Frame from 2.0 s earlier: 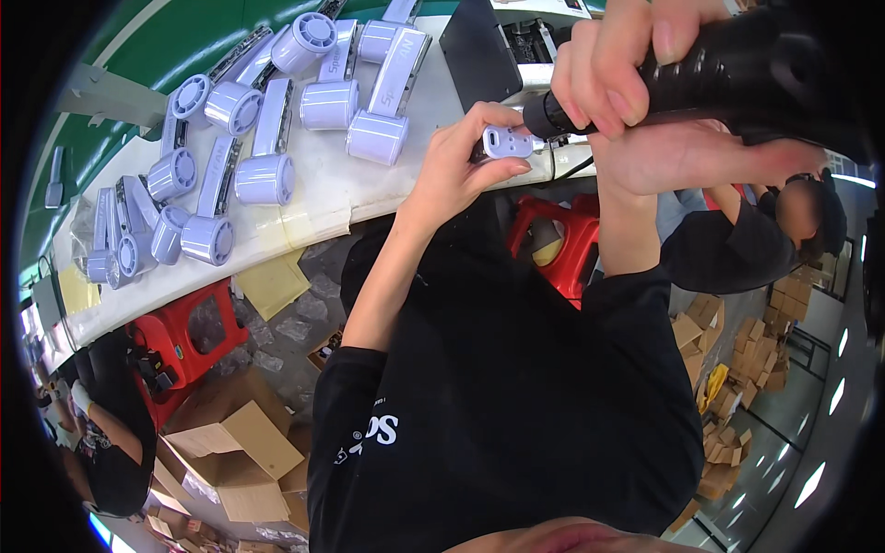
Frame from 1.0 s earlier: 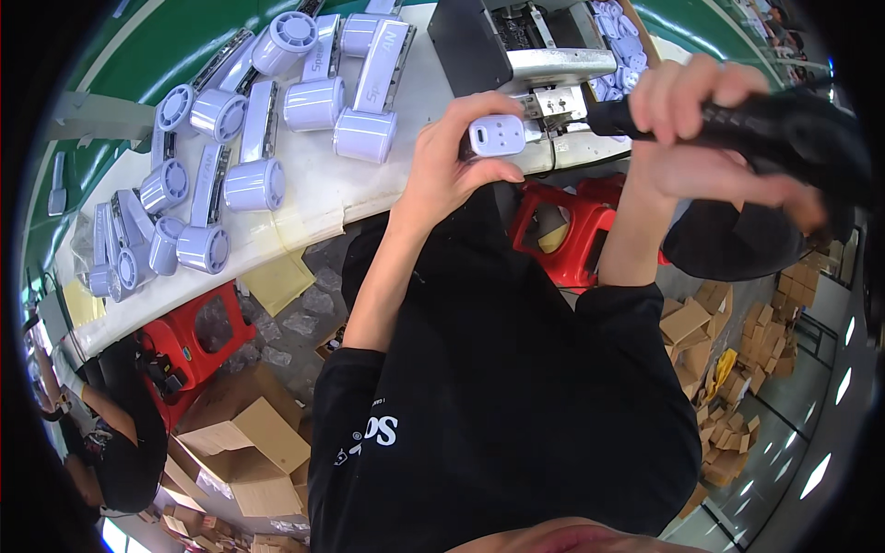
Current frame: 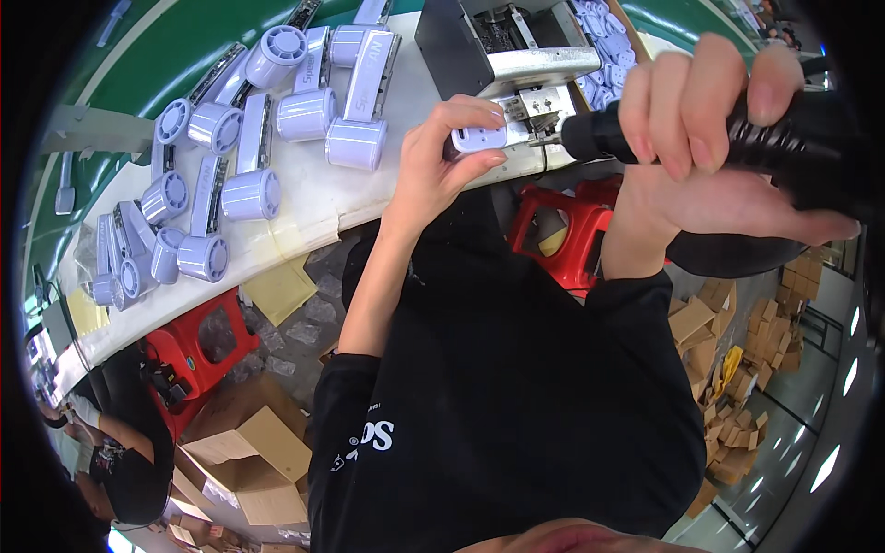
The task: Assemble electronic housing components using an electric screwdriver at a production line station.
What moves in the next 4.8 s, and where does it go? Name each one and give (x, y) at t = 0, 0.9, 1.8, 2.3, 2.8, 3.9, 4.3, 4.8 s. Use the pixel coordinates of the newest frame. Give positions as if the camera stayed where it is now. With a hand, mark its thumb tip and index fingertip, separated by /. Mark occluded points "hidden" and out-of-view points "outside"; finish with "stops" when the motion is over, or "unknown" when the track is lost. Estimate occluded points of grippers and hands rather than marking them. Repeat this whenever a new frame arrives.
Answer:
black electric screwdriver: (733, 145) (697, 78) (712, 66) (762, 133) (634, 61) (578, 277) (505, 271) (573, 263)
lavender handheld fan: (478, 138) (481, 143) (479, 138) outside outside outside stops
lavender handheld fan: (281, 50) (281, 50) (281, 50) (281, 50) (281, 50) (471, 102) (452, 137) (463, 156)
lavender plastic end cap: hidden hidden hidden hidden hidden (553, 97) (513, 128) (485, 147)
left hand: (510, 158)/(487, 123) (515, 167)/(493, 129) (514, 162)/(493, 126) outside outside (505, 109)/(489, 42) (518, 172)/(482, 73) (502, 174)/(477, 99)
right hand: (846, 280)/(773, 122) (847, 241)/(705, 64) (829, 263)/(653, 44) (786, 177)/(731, 113) (622, 90)/(638, 81) (577, 132)/(609, 134) (540, 181)/(566, 169) (546, 197)/(564, 181)

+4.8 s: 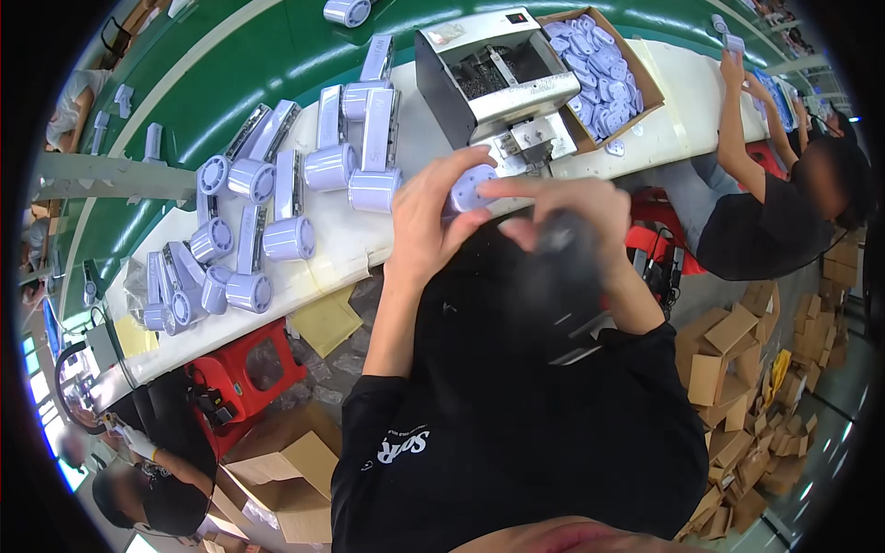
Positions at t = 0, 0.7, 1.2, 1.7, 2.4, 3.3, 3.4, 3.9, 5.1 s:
black electric screwdriver: (560, 283) (658, 103) (682, 134) (462, 49) (542, 22) (678, 100) (665, 96) (702, 150) (582, 43)
lavender handheld fan: (467, 195) (460, 183) (464, 178) (470, 175) (465, 167) (455, 182) (457, 181) (458, 183) (463, 179)
lavender plastic end cap: (473, 188) (459, 178) (464, 174) (472, 170) (469, 161) (455, 178) (457, 177) (459, 179) (468, 172)
left hand: (495, 209)/(464, 145) (471, 195)/(462, 155) (482, 191)/(468, 155) (491, 185)/(470, 149) (489, 176)/(465, 143) (476, 193)/(461, 155) (477, 193)/(463, 157) (481, 195)/(464, 159) (494, 184)/(468, 157)
right hand: (528, 226)/(544, 209) (704, 157)/(591, 93) (829, 254)/(668, 113) unknown

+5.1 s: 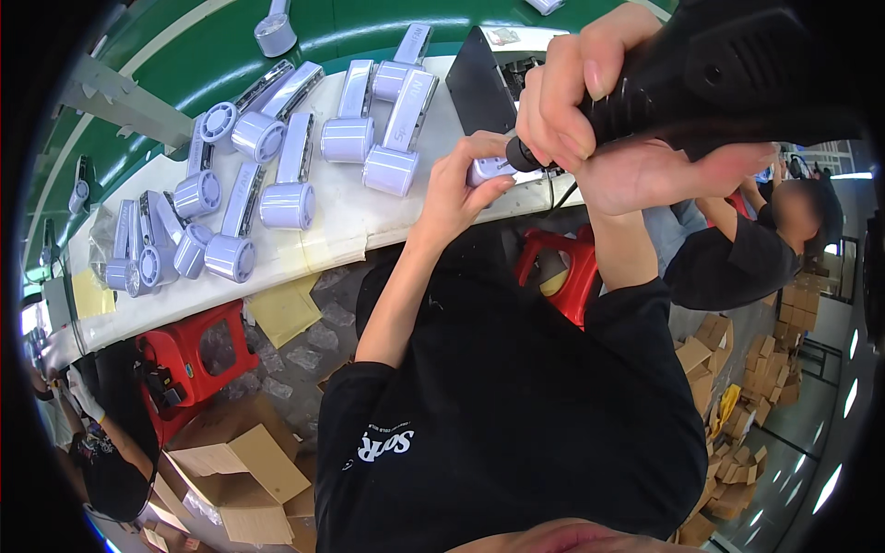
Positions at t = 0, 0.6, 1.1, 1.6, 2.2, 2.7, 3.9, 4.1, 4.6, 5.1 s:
black electric screwdriver: (684, 86) (668, 76) (663, 79) (679, 78) (588, 79) (619, 81) (629, 89) (623, 90) (608, 145) (685, 139)
lavender handheld fan: (491, 171) (489, 176) (488, 168) (483, 174) outside outside stops
lavender handheld fan: (275, 29) (275, 29) (275, 29) (275, 29) (275, 29) (379, 2) (452, 188) (463, 190) (512, 201) (497, 177)
lavender plastic end cap: (492, 167) (492, 173) (491, 165) (482, 167) outside hidden hidden hidden hidden hidden
lavender plastic end cap: hidden hidden hidden hidden hidden hidden hidden hidden (550, 203) (498, 173)
left hand: (515, 182)/(496, 153) (518, 190)/(498, 157) (515, 179)/(495, 150) (509, 183)/(490, 152) outside outside (492, 190)/(454, 149) (505, 193)/(467, 161) (559, 248)/(527, 166) (537, 211)/(513, 152)
right hand: (795, 131)/(584, 63) (770, 143)/(614, 49) (797, 115)/(549, 42) (800, 124)/(601, 68) (599, 108)/(610, 91) (614, 109)/(627, 97) (619, 114)/(632, 109) (622, 115)/(636, 110) (565, 198)/(569, 188) (681, 169)/(627, 145)

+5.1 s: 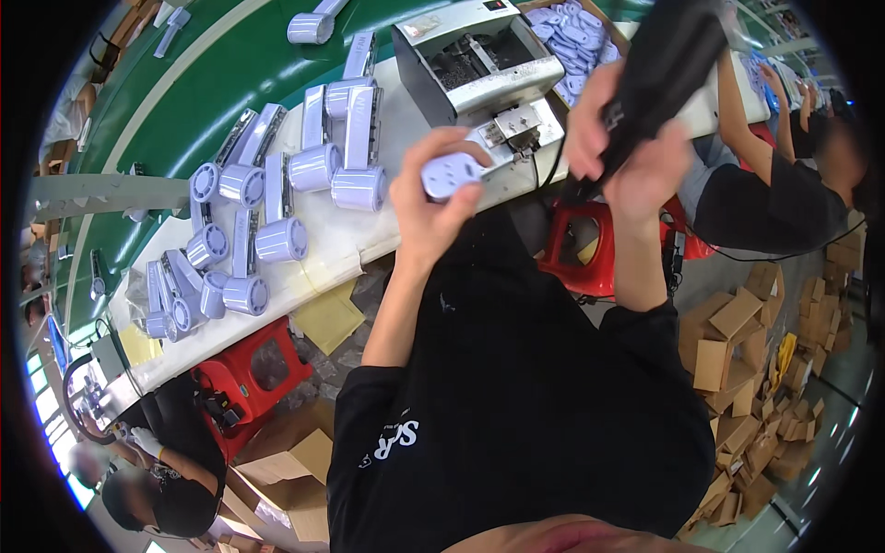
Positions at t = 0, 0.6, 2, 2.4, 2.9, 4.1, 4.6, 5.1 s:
black electric screwdriver: (650, 83) (644, 82) (542, 46) (462, 65) (541, 54) (686, 108) (631, 92) (631, 136)
lavender handheld fan: (451, 177) (448, 175) (470, 167) (467, 165) (462, 170) hidden (460, 177) (460, 174)
left hand: (502, 203)/(463, 145) (462, 194)/(453, 154) (485, 191)/(460, 153) stops
right hand: (648, 124)/(581, 107) (681, 135)/(563, 79) (787, 97)/(469, 3) outside/(392, 36) (775, 128)/(496, 22) (758, 188)/(628, 88) (691, 139)/(575, 84) (835, 321)/(637, 134)

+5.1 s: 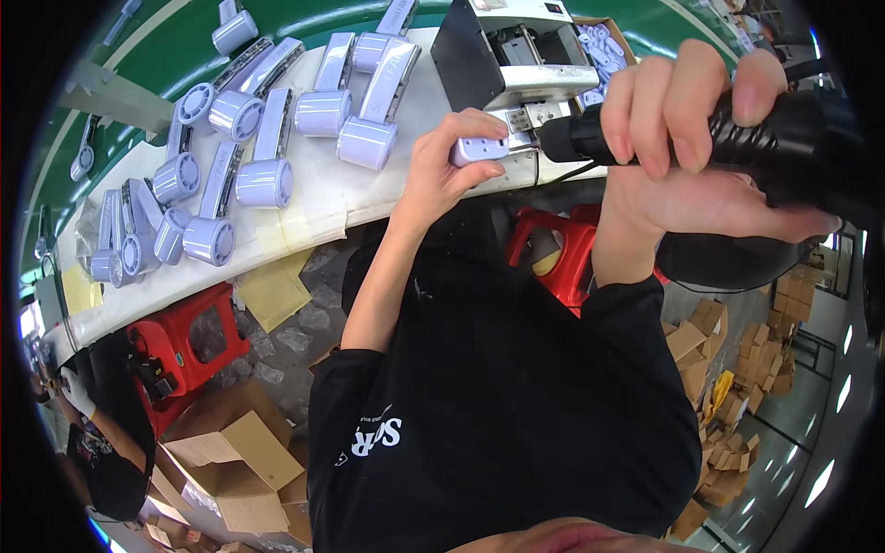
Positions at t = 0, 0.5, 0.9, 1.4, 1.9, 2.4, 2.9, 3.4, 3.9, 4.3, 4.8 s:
black electric screwdriver: (719, 138) (705, 127) (687, 84) (660, 77) (672, 66) (725, 65) (655, 73) (641, 91) (727, 112) (656, 26) (546, 149)
lavender handheld fan: (480, 149) (480, 151) (480, 148) (483, 151) (484, 153) (477, 159) outside outside stops
lavender handheld fan: (234, 28) (234, 28) (234, 28) (234, 28) (234, 28) (234, 28) (234, 28) outside hidden (507, 124) (447, 217)
lavender plastic end cap: (483, 148) (484, 147) (485, 145) (487, 148) (486, 150) (479, 157) outside hidden hidden hidden hidden
lavender plastic end cap: hidden hidden hidden hidden hidden hidden hidden hidden (666, 107) (586, 121) (509, 124)
left hand: (508, 175)/(492, 134) (512, 173)/(496, 137) (512, 172)/(493, 134) (516, 175)/(493, 138) (517, 175)/(495, 140) (508, 184)/(489, 142) outside outside outside (551, 159)/(542, 113) (541, 193)/(546, 137)
right hand: (828, 292)/(757, 133) (801, 256)/(707, 95) (826, 212)/(644, 33) (823, 141)/(652, 21) (810, 131)/(660, 20) (813, 182)/(709, 45) (639, 91)/(651, 94) (633, 111)/(649, 106) (686, 97)/(687, 96) (604, 79)/(615, 48) (550, 147)/(578, 86)

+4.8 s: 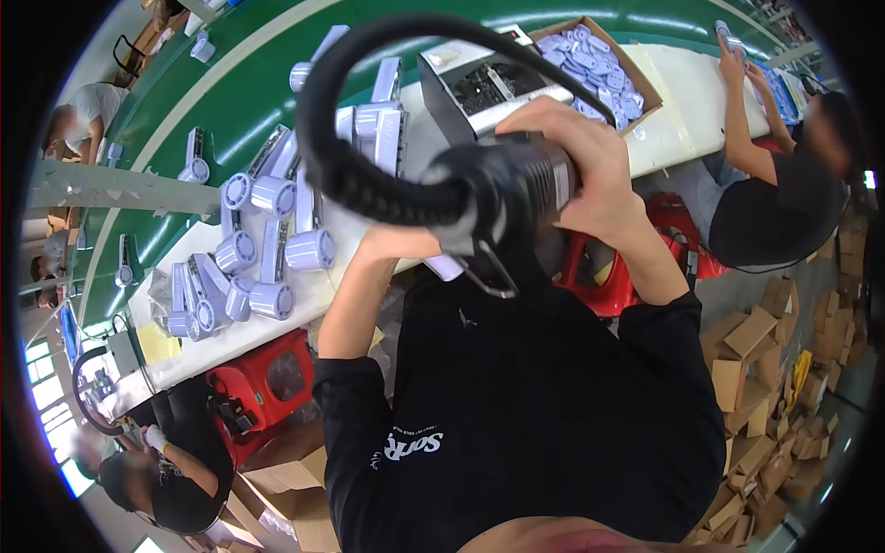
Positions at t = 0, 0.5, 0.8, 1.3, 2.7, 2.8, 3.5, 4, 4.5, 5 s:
black electric screwdriver: (505, 191) (664, 89) (634, 101) (659, 132) (537, 70) (520, 77) (550, 65) (543, 62) (594, 58) (680, 55)
lavender handheld fan: (445, 263) (446, 189) (463, 192) (471, 188) (484, 180) (484, 180) (484, 179) (483, 179) (475, 175) (443, 90)
lavender plastic end cap: (474, 175) (444, 185) (461, 189) (466, 187) (476, 182) (476, 182) (476, 181) (475, 181) (466, 173) (445, 68)
left hand: (510, 231)/(510, 176) (471, 188)/(456, 162) (482, 210)/(469, 169) (480, 200)/(476, 170) (494, 197)/(482, 166) (493, 197)/(482, 166) (493, 195)/(482, 165) (492, 194)/(480, 163) (478, 176)/(473, 152) (476, 89)/(458, 70)
right hand: (513, 185)/(516, 124) (715, 125)/(648, 84) (686, 171)/(612, 111) (761, 199)/(621, 94) (740, 61)/outside (738, 73)/(486, 18) (744, 74)/(524, 13) (734, 59)/(512, 9) (770, 86)/outside (764, 94)/(676, 29)

